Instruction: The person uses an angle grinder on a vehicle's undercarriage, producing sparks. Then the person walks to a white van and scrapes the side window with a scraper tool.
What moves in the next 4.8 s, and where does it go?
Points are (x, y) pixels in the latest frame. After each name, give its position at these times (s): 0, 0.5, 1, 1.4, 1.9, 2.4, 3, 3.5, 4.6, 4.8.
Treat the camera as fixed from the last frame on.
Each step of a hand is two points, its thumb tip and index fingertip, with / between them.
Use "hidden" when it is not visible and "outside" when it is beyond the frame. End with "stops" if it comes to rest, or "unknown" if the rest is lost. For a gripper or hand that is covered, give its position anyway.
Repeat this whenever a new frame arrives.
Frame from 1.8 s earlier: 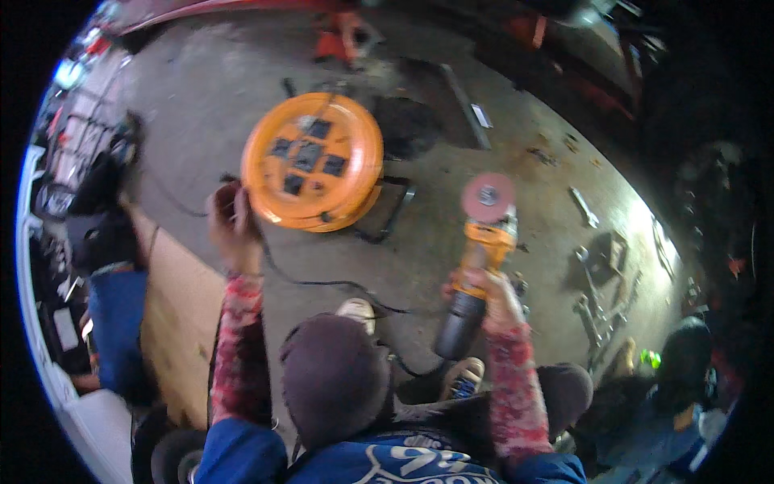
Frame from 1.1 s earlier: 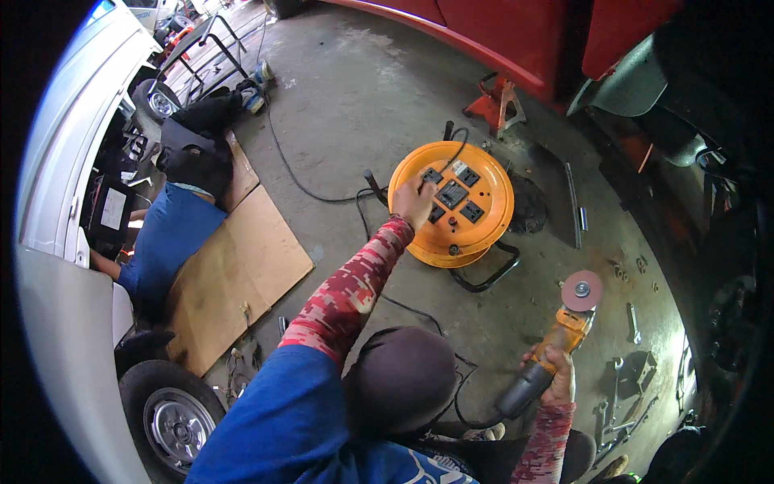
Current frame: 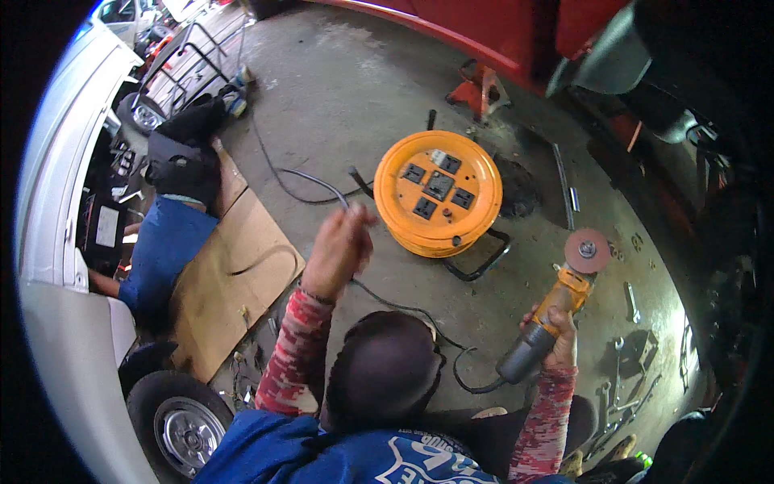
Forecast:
yellow angle grinder: (558, 304) (564, 308) (572, 324) (601, 396) (608, 362) (599, 334) (614, 320) (619, 286) hidden hidden
orange extension cord reel: (438, 191) (438, 191) (438, 191) (438, 191) (438, 191) (442, 200) (366, 224) (265, 184) (123, 1) hidden
black power cord with plug: (345, 208) (468, 298) (505, 262) (563, 332) (567, 318) (549, 301) (534, 298) (437, 332) hidden hidden
left hand: (359, 203)/(368, 227) (515, 312)/(495, 316) (471, 273)/(459, 269) (475, 285)/(470, 269) (354, 188)/(349, 187) (372, 193)/(371, 206) (376, 214)/(365, 227) (315, 175)/(303, 205) (179, 4)/(180, 42) outside/(171, 28)
right hand: (554, 310)/(547, 298) (567, 323)/(548, 284) (574, 345)/(555, 314) (601, 403)/(583, 389) (594, 375)/(577, 363) (574, 359)/(559, 348) (596, 352)/(574, 331) (631, 367)/(587, 332) unknown

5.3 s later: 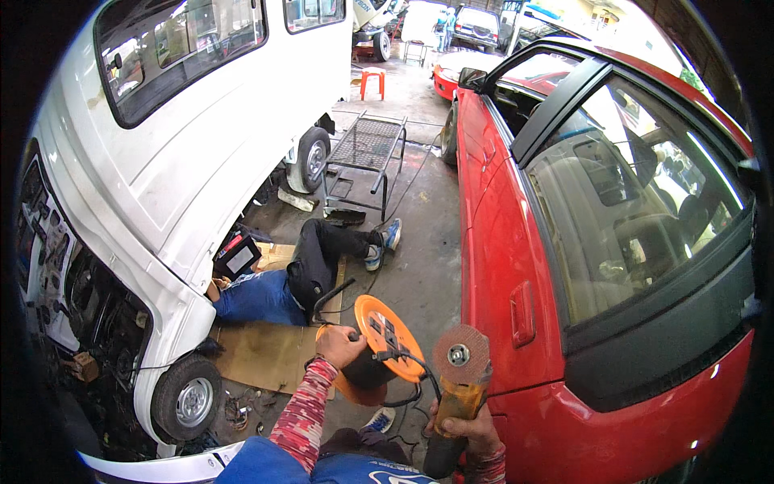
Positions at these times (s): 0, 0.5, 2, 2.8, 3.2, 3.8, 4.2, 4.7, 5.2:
yellow angle grinder: (457, 402) (484, 310) (466, 141) (452, 81) (449, 61) (439, 53) (433, 51) (460, 46) (468, 49)
orange extension cord reel: (371, 351) (355, 281) (404, 102) (426, 68) (430, 41) (415, 45) (403, 43) (409, 43) (427, 49)
black power cord with plug: (388, 356) (412, 271) (420, 124) (418, 70) (422, 51) (415, 44) (414, 45) (451, 44) (458, 52)
left hand: (365, 338)/(355, 338) (354, 263)/(355, 271) (366, 118)/(367, 124) (395, 78)/(396, 82) (389, 52)/(391, 57) (379, 52)/(381, 56) (376, 52)/(378, 55) (394, 51)/(395, 54) (414, 54)/(415, 56)
right hand: (445, 424)/(441, 391) (479, 329)/(470, 304) (457, 145)/(457, 140) (446, 82)/(445, 84) (446, 62)/(443, 65) (435, 52)/(433, 57) (431, 50)/(430, 54) (456, 44)/(462, 49) (463, 47)/(468, 54)

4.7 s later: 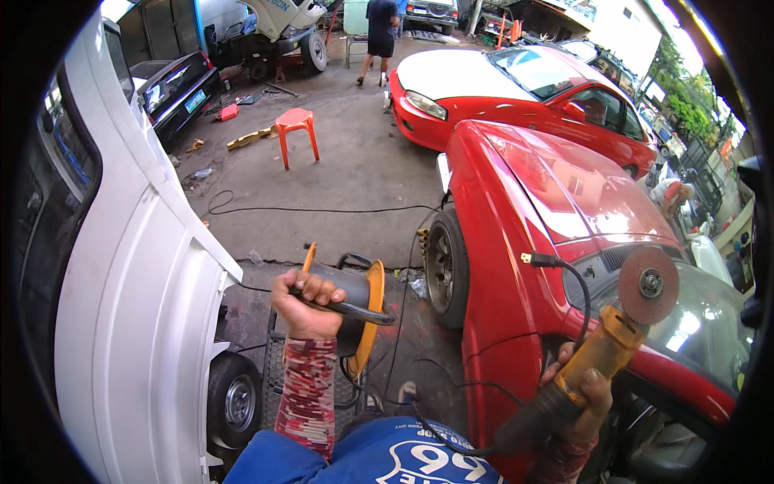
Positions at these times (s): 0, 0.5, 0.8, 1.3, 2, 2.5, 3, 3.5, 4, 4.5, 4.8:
yellow angle grinder: (597, 357) (604, 311) (604, 269) (513, 137) (446, 89) (364, 83) (324, 76) (310, 66) (321, 61) (320, 63) (303, 62)
orange extension cord reel: (343, 309) (406, 261) (412, 214) (355, 145) (307, 179) (292, 200) (291, 200) (312, 157) (280, 121) (271, 145) (248, 164)
black power cord with plug: (542, 260) (542, 248) (549, 216) (477, 115) (419, 83) (333, 83) (289, 96) (279, 87) (293, 77) (293, 72) (275, 71)
left hand: (290, 270)/(299, 288) (368, 202)/(372, 214) (382, 163)/(384, 172) (327, 127)/(328, 134) (290, 174)/(294, 178) (288, 193)/(293, 198) (278, 186)/(286, 187) (292, 142)/(298, 143) (275, 122)/(284, 122) (243, 148)/(249, 146) (232, 168)/(235, 166)
right hand: (593, 378)/(588, 334) (596, 324)/(587, 302) (591, 280)/(580, 272) (502, 135)/(510, 139) (437, 93)/(440, 94) (354, 84)/(350, 85) (328, 75)/(318, 77) (316, 67)/(305, 73) (324, 59)/(316, 65) (320, 62)/(316, 67) (303, 62)/(299, 67)

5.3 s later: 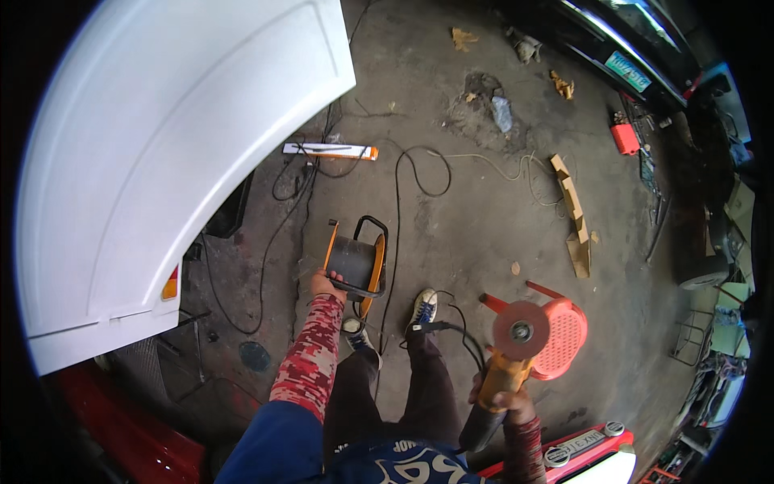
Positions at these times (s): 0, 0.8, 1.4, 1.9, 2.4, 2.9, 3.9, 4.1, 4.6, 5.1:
yellow angle grinder: (502, 375) (473, 318) (688, 301) hidden hidden outside outside outside (122, 66) (130, 130)
orange extension cord reel: (356, 264) (351, 229) stops
black power cord with plug: (433, 327) (437, 315) (529, 192) (729, 191) (675, 61) outside outside outside (183, 64) hidden
scraper with black and yellow handle: hidden hidden hidden hidden hidden (382, 320) outside outside outside (326, 17)
left hand: (322, 267)/(327, 271) (369, 263)/(369, 269) (551, 382)/(538, 297) (381, 332)/(376, 332) (416, 377)/(415, 383) (374, 337)/(384, 342) outside outside outside outside/(337, 8)
right hand: (499, 401)/(487, 368) (487, 371)/(478, 353) (571, 343)/(554, 289) (709, 326)/(701, 272) (712, 169)/(691, 135) (613, 17)/(595, 10) outside outside (128, 82)/(122, 90) (137, 143)/(140, 148)

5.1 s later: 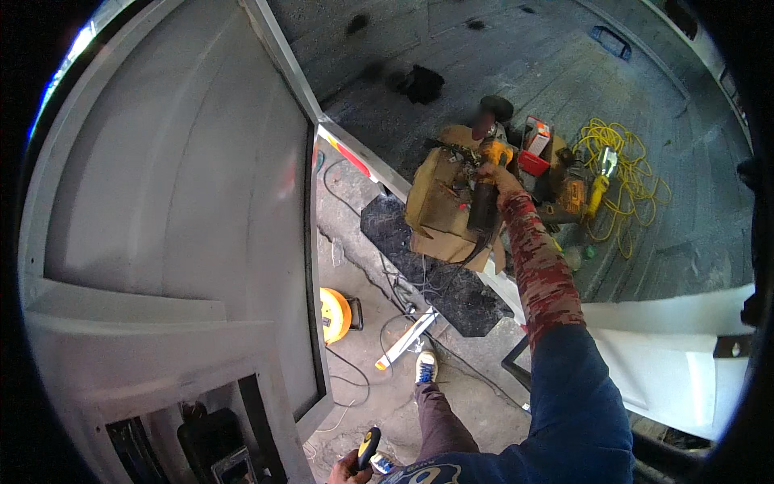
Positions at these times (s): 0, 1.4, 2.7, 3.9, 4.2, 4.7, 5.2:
yellow angle grinder: (490, 167) (483, 184) (485, 177) stops
scraper with black and yellow handle: (368, 448) (344, 460) hidden (683, 392) (722, 368) (730, 356) (727, 359)
left hand: (372, 468)/(370, 460) (351, 469)/(342, 447) outside/(424, 476) (674, 411)/(682, 386) (715, 387)/(715, 378) (729, 366)/(724, 362) (728, 367)/(722, 364)
right hand: (479, 170)/(477, 169) (449, 228)/(472, 197) outside (689, 398)/(695, 382) unknown

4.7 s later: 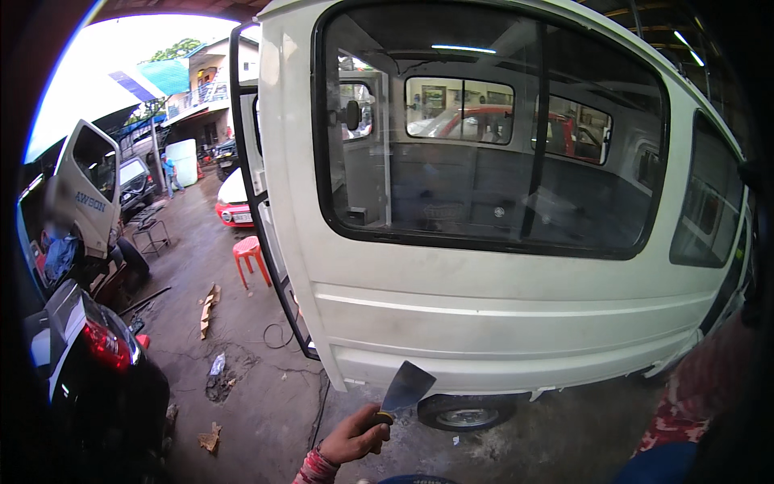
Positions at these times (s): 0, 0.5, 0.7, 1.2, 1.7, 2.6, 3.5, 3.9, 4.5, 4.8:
scraper with black and yellow handle: (394, 403) (393, 412) (391, 406) (367, 405) (390, 403) (385, 376) (447, 226) (466, 207) (465, 186) (448, 169)
left hand: (386, 426)/(390, 416) (390, 440)/(389, 429) (384, 429)/(385, 415) (363, 434)/(359, 415) (385, 427)/(382, 408) (376, 408)/(376, 383) (448, 266)/(434, 218) (469, 240)/(452, 203) (464, 218)/(446, 182) (449, 197)/(431, 166)
right hand: (604, 155)/(614, 112) (565, 184)/(572, 143) (550, 208)/(558, 165) (490, 285)/(497, 243) (437, 354)/(438, 321) (591, 350)/(602, 318) (460, 239)/(456, 207) (470, 217)/(469, 187) (473, 195)/(468, 166) (458, 170)/(451, 142)

